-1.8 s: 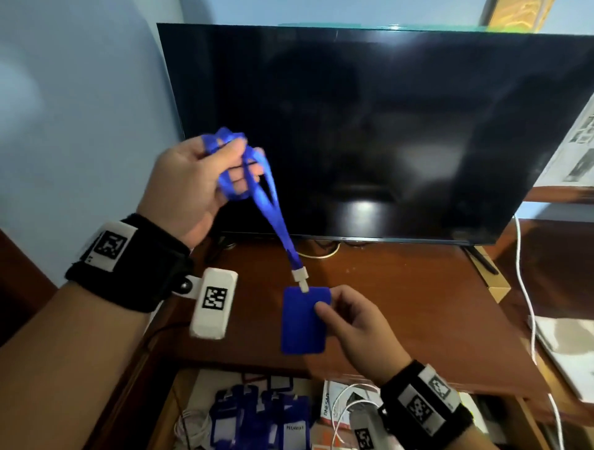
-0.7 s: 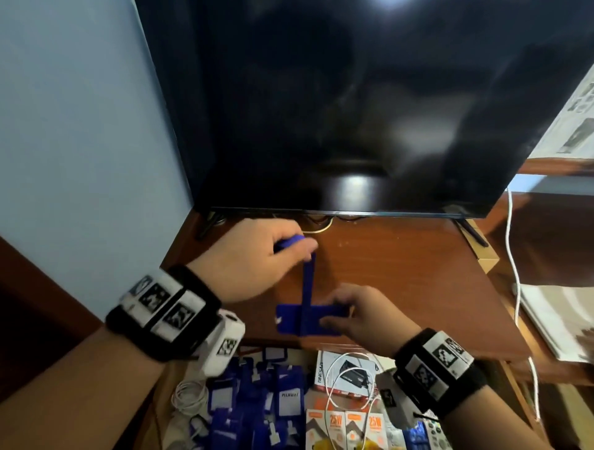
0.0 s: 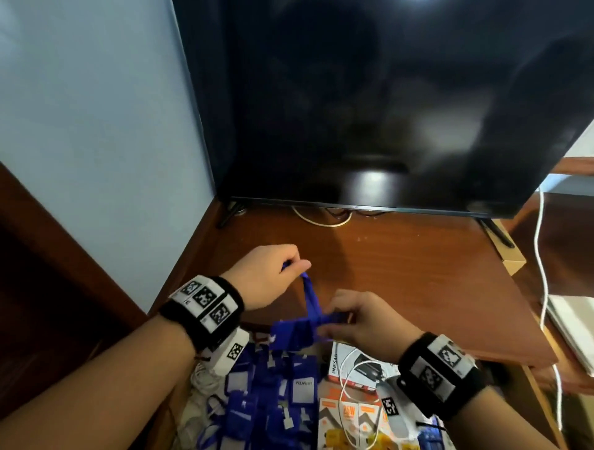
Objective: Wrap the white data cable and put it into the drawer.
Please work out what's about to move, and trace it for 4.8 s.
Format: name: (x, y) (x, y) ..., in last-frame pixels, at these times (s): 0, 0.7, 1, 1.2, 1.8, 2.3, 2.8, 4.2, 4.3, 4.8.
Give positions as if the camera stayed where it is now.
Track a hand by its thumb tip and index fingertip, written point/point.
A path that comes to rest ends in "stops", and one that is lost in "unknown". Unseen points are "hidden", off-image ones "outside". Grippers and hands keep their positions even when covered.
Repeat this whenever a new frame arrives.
blue badge holder with lanyard: (302, 331) (296, 352) (298, 366) (295, 362) (310, 298) (291, 338) (282, 363) hidden hidden hidden
white data cable: (360, 394) (360, 394) (360, 394) (360, 394) (360, 394) (360, 394) (360, 394) (362, 227) (372, 193) (387, 13)
left hand: (308, 265)/(295, 278) (295, 320)/(283, 320) (288, 322)/(303, 340) (277, 315)/(291, 307) (284, 322)/(292, 337) (279, 333)/(267, 332) (282, 347)/(273, 345) (363, 255)/(368, 238) (358, 215)/(360, 227) (281, 59)/(285, 58)
right hand: (321, 331)/(322, 326) (295, 359)/(297, 361) (295, 376)/(301, 378) (297, 371)/(302, 367) (323, 303)/(329, 309) (289, 340)/(292, 339) (294, 367)/(287, 380) (374, 215)/(372, 250) (392, 186)/(388, 226) (465, 143)/(447, 171)

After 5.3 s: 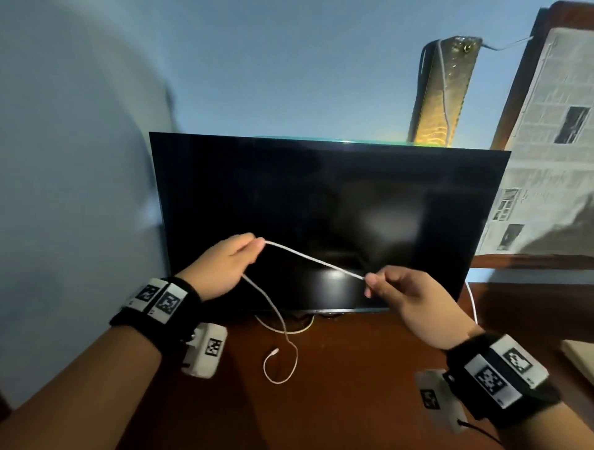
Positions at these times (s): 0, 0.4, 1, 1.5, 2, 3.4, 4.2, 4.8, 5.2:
white data cable: (302, 255) (322, 273) (308, 269) (329, 286) (341, 255) (358, 307) (352, 278) (305, 332) (322, 322)
left hand: (266, 239)/(256, 264) (322, 264)/(313, 290) (304, 268)/(300, 294) (329, 255)/(303, 302) (315, 263)/(310, 294) (332, 344)/(309, 384) (314, 301)/(293, 341) (301, 272)/(270, 309) (296, 298)/(298, 326)
right hand: (367, 277)/(370, 297) (326, 272)/(324, 290) (343, 221)/(315, 219) (330, 278)/(323, 296) (361, 231)/(354, 259) (373, 231)/(358, 254) (374, 238)/(351, 268) (309, 305)/(306, 352) (334, 288)/(328, 318)

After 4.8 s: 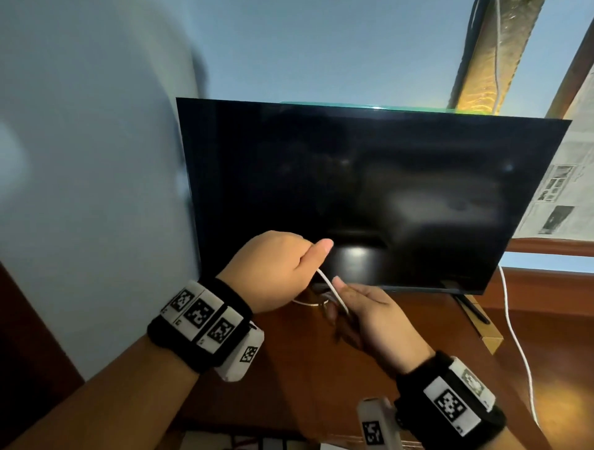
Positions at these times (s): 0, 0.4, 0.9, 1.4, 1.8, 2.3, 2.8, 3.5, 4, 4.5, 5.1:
white data cable: (334, 293) (349, 284) (353, 297) (334, 303) (324, 309) (337, 285) (332, 287) (283, 375) outside outside (193, 448)
left hand: (328, 239)/(295, 274) (322, 266)/(322, 294) (324, 304)/(333, 300) (320, 290)/(319, 286) (317, 309)/(308, 293) (302, 304)/(315, 289) (298, 305)/(307, 293) (268, 358)/(263, 352) outside outside outside
right hand: (335, 273)/(329, 319) (362, 257)/(355, 286) (366, 261)/(371, 294) (351, 269)/(328, 304) (349, 277)/(340, 312) (367, 266)/(353, 294) (362, 270)/(349, 299) (301, 368)/(289, 371) outside outside outside

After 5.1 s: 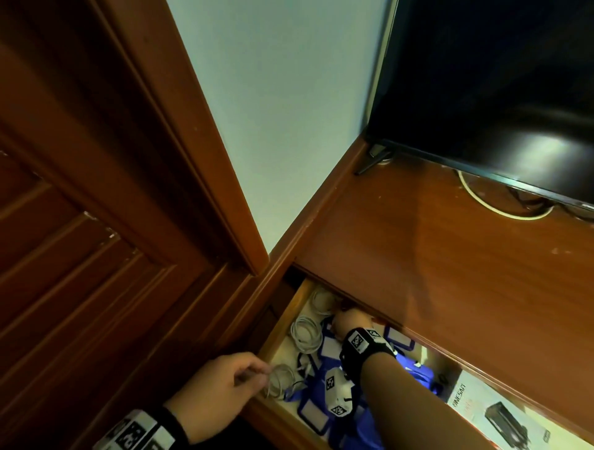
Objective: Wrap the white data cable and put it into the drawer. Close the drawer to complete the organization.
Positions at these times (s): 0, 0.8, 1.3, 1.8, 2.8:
wooden drawer: (427, 404) (427, 404) outside (451, 429) (457, 381)
left hand: (268, 373)/(278, 370) outside/(300, 410) outside/(305, 435) (315, 414)/(323, 384) (380, 340)/(386, 292)
right hand: (341, 313)/(340, 311) (386, 419)/(383, 402) outside outside outside

